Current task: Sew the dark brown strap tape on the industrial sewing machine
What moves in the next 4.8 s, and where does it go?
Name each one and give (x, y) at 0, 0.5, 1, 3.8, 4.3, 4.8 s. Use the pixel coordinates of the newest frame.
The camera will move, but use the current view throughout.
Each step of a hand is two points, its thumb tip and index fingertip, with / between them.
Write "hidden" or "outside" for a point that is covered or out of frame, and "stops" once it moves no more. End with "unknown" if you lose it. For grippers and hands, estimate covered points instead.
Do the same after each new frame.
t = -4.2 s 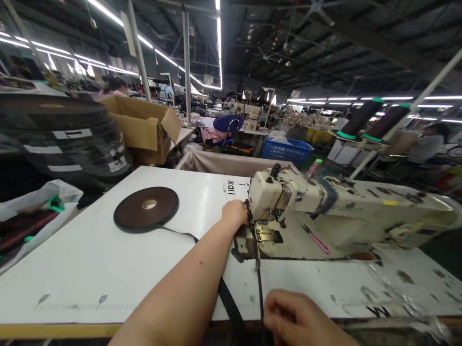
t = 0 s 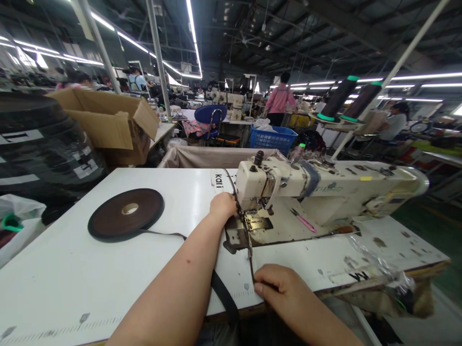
dark brown strap tape: (251, 264) (252, 266) (249, 247) hidden (252, 262) (251, 269)
left hand: (234, 203)/(234, 206) (234, 205)/(234, 208) (238, 211)/(234, 210) (153, 170)/(151, 164) unknown
right hand: (258, 286)/(259, 297) (250, 284)/(256, 284) (258, 260)/(251, 258) unknown

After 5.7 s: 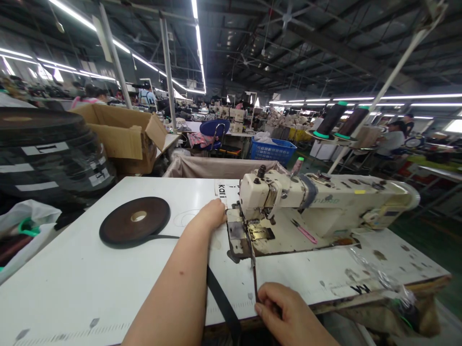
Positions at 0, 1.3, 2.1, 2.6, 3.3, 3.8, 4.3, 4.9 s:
dark brown strap tape: (255, 276) (253, 274) (251, 255) (252, 259) (253, 280) hidden hidden (253, 263)
thin dark thread: (186, 217) (194, 220) (191, 218) (191, 218) (229, 209) (215, 201) (217, 201) (222, 207)
left hand: (223, 215)/(223, 214) (183, 184)/(180, 181) (240, 232)/(240, 225) (234, 226)/(237, 225) (223, 209)/(221, 211) (204, 191)/(204, 194) (211, 196)/(207, 199) (216, 204)/(207, 213)
right hand: (259, 306)/(265, 314) (251, 274)/(256, 279) (260, 265)/(255, 269) (264, 275)/(254, 275) outside unknown

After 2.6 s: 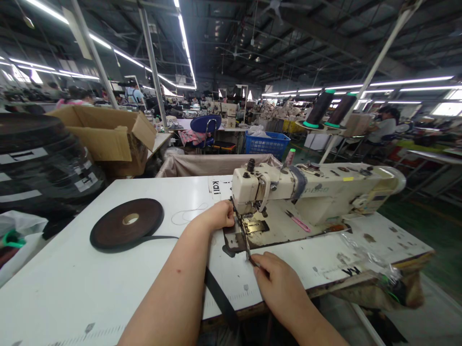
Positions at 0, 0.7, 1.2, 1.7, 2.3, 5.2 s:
dark brown strap tape: (248, 252) (249, 272) hidden hidden (249, 256) hidden
thin dark thread: (185, 216) (223, 204) (208, 198) (211, 198) (216, 204) (181, 202)
left hand: (229, 221)/(232, 220) (218, 205)/(215, 208) (197, 189)/(198, 192) (204, 193)/(200, 197) (210, 201)/(202, 210) (161, 175)/(167, 181)
right hand: (259, 266)/(249, 266) (264, 337)/(262, 343) unknown

